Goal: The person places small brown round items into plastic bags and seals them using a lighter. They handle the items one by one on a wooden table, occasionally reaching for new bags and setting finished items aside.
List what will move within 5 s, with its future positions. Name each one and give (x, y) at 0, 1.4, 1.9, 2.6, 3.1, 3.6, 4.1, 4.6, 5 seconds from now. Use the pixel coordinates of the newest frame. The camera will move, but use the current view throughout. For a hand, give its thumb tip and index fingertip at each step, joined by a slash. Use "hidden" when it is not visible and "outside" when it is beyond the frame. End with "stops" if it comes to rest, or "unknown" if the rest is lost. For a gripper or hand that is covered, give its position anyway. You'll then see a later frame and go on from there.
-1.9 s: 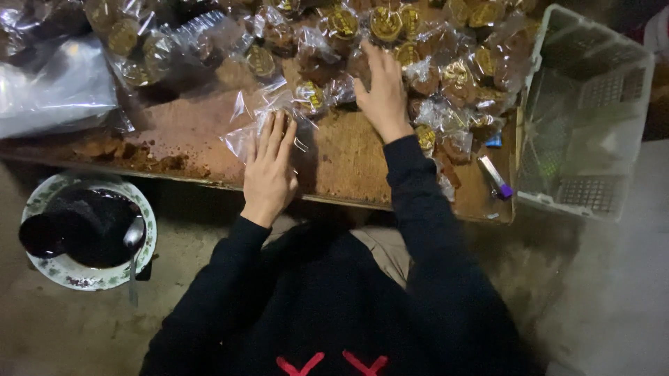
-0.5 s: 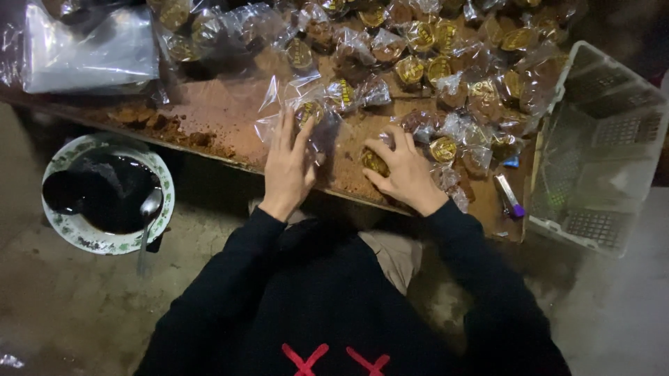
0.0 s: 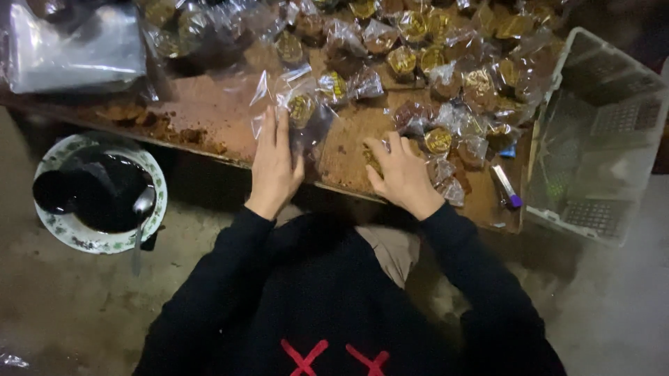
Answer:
large clear plastic bag: (293, 117) (286, 115) (278, 113) (281, 114) (291, 128) (310, 125) (281, 117) (295, 120) (291, 112)
wrapped brown round with gold label: (300, 108) (302, 99) (298, 101) (296, 97) stops
wrapped brown round with gold label: (375, 158) (273, 115) (280, 128) (278, 123) stops
left hand: (299, 156)/(286, 112) (268, 157)/(260, 158) (309, 171)/(295, 172) (331, 145)/(330, 114) (284, 108)/(292, 80) (271, 102)/(270, 104) (242, 55)/(244, 35) (331, 127)/(322, 79) (355, 165)/(338, 121)
right hand: (366, 173)/(366, 146) (274, 128)/(283, 99) (300, 145)/(287, 106) (319, 162)/(326, 131) (309, 154)/(325, 122) (311, 152)/(331, 132) (306, 135)/(313, 107) (418, 95)/(421, 79) (460, 71)/(464, 46)

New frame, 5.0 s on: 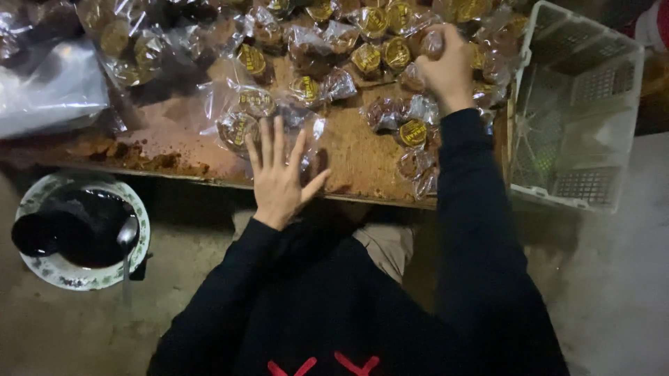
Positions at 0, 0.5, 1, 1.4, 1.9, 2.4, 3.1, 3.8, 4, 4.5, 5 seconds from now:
large clear plastic bag: (259, 123) (261, 125) (257, 127) (258, 126) (256, 125) (254, 129) (256, 130) (251, 153) (262, 150) (275, 142) (260, 135)
wrapped brown round with gold label: (254, 101) (254, 101) (254, 101) (254, 101) (254, 101) (254, 101) (254, 101) (219, 101) (231, 112) hidden hidden
wrapped brown round with gold label: (431, 44) (426, 49) (357, 158) (349, 143) (351, 152) (296, 138) (277, 145) (241, 145) (244, 140) (252, 128) (260, 118)
left hand: (332, 168)/(307, 126) (317, 161)/(309, 141) (293, 171)/(293, 146) (298, 173)/(290, 160) (299, 164)/(290, 156) (293, 179)/(284, 148) (293, 183)/(295, 165) (333, 233)/(346, 217) (336, 231)/(342, 205) (244, 101)/(224, 80) (250, 107)/(234, 72)
right hand: (426, 60)/(427, 34) (409, 62)/(419, 31) (348, 161)/(346, 141) (340, 146)/(341, 127) (341, 165)/(340, 144) (293, 136)/(289, 117) (281, 171)/(265, 143) (237, 156)/(211, 120) (252, 170)/(224, 128) (274, 161)/(268, 152) (271, 157)/(272, 143)

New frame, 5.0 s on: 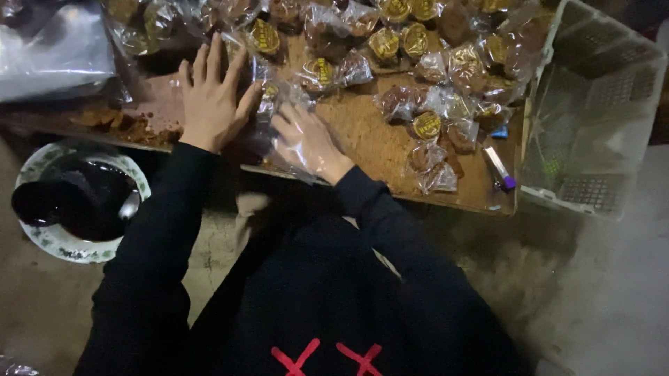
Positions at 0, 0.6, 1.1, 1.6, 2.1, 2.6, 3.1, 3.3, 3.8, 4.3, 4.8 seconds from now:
large clear plastic bag: (267, 117) (271, 114) (268, 111) (275, 115) (266, 101) stops
wrapped brown round with gold label: (268, 99) hidden hidden hidden hidden (252, 98) stops
wrapped plain brown round: hidden (458, 27) (458, 27) (458, 27) (458, 27) (458, 27) (450, 32) (461, 60) (357, 114) (341, 124) (341, 124)
left hand: (258, 87)/(244, 50) (265, 76)/(269, 58) (281, 72)/(272, 69) (281, 80)/(278, 52) (367, 38)/(379, 15) (397, 13)/outside (462, 44)/(458, 14) (464, 72)/(466, 41) (404, 166)/(422, 120) (395, 192)/(401, 169) (381, 171)/(370, 178)
right hand: (276, 141)/(279, 127) (258, 130)/(285, 101) (270, 126)/(290, 94) (278, 137)/(283, 100) (398, 158)/(393, 151) (413, 158)/(401, 160) (421, 158)/(410, 164) (435, 153)/(436, 142) (449, 168)/(448, 168) (397, 178)/(402, 172) (391, 184)/(396, 180)

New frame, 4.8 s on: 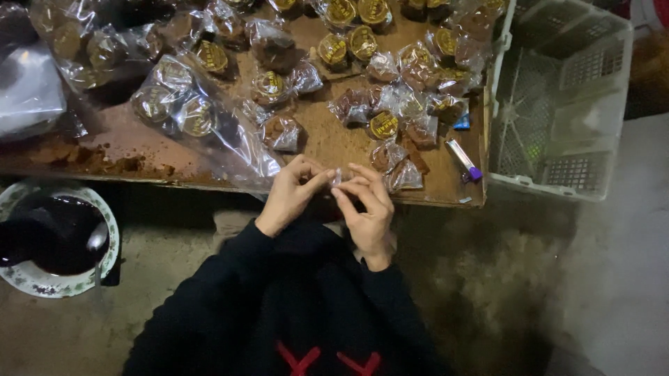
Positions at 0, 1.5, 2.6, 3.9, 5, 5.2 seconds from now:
small packet of brown pieces: (332, 182) (330, 182) (331, 184) (351, 193) (327, 167) (327, 167)
purple and silver stapler: (463, 160) (463, 160) (463, 160) (395, 183) (391, 204) (371, 211)
left hand: (332, 175)/(324, 182) (335, 189)/(330, 177) (341, 192)/(339, 181) (368, 188)/(364, 183) (371, 206)/(371, 180) (366, 226)/(368, 205)
right hand: (336, 187)/(340, 183) (338, 182)/(341, 169) (346, 188)/(346, 184) (413, 160)/(385, 179) (434, 171)/(393, 193) (401, 171)/(369, 201)

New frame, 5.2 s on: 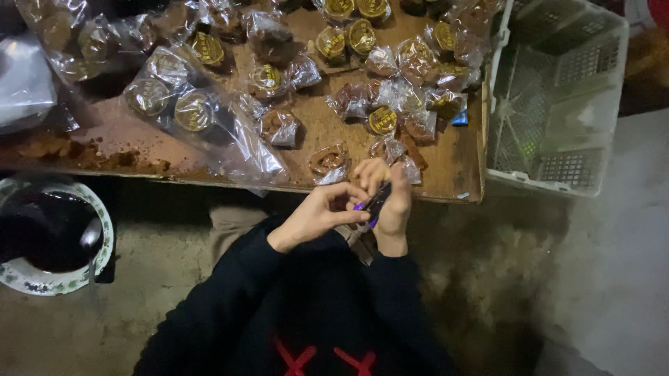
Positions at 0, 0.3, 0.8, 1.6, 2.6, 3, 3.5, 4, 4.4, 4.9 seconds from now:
purple and silver stapler: (373, 206) (366, 210) (354, 206) (346, 203) (329, 213) (322, 217) (312, 211) (322, 217) (322, 225) (349, 226)
left hand: (368, 221)/(371, 200) (362, 223)/(360, 206) (350, 218)/(346, 200) (341, 216)/(342, 201) (346, 217)/(351, 219) (342, 215)/(346, 205) (321, 197)/(329, 185) (332, 203)/(339, 193) (329, 203)/(334, 191) (381, 168)/(380, 152)
right hand: (405, 165)/(372, 195) (388, 164)/(363, 199) (350, 177)/(341, 188) (337, 197)/(338, 174) (333, 237)/(324, 234) (333, 232)/(316, 237) (327, 228)/(316, 225) (333, 232)/(322, 239) (337, 234)/(324, 243) (354, 234)/(342, 241)

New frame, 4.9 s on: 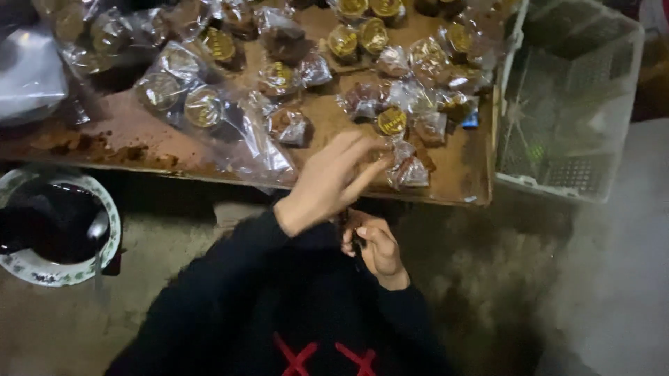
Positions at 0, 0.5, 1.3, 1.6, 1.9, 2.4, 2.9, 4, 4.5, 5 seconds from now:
purple and silver stapler: (353, 228) (395, 231) (395, 189) (367, 189) (369, 189) (367, 189) (372, 182) (369, 183) (367, 184) (364, 182)
small blue staple box: (469, 121) (424, 135) (346, 159) (332, 182) (330, 177) (328, 178) (330, 185) (320, 192) stops
left hand: (387, 170)/(386, 154) (480, 120)/(480, 117) (356, 149)/(361, 139) (330, 167)/(344, 160) (331, 166)/(332, 143) (329, 175)/(333, 152) (325, 193)/(336, 160) (326, 193)/(331, 180) stops
right hand: (358, 235)/(346, 242) (400, 247)/(394, 255) (375, 198)/(380, 184) (334, 205)/(345, 177) (343, 200)/(349, 177) (343, 201)/(351, 176) (355, 194)/(353, 185) (337, 194)/(348, 189) (338, 195)/(343, 190) (340, 194)/(343, 189)

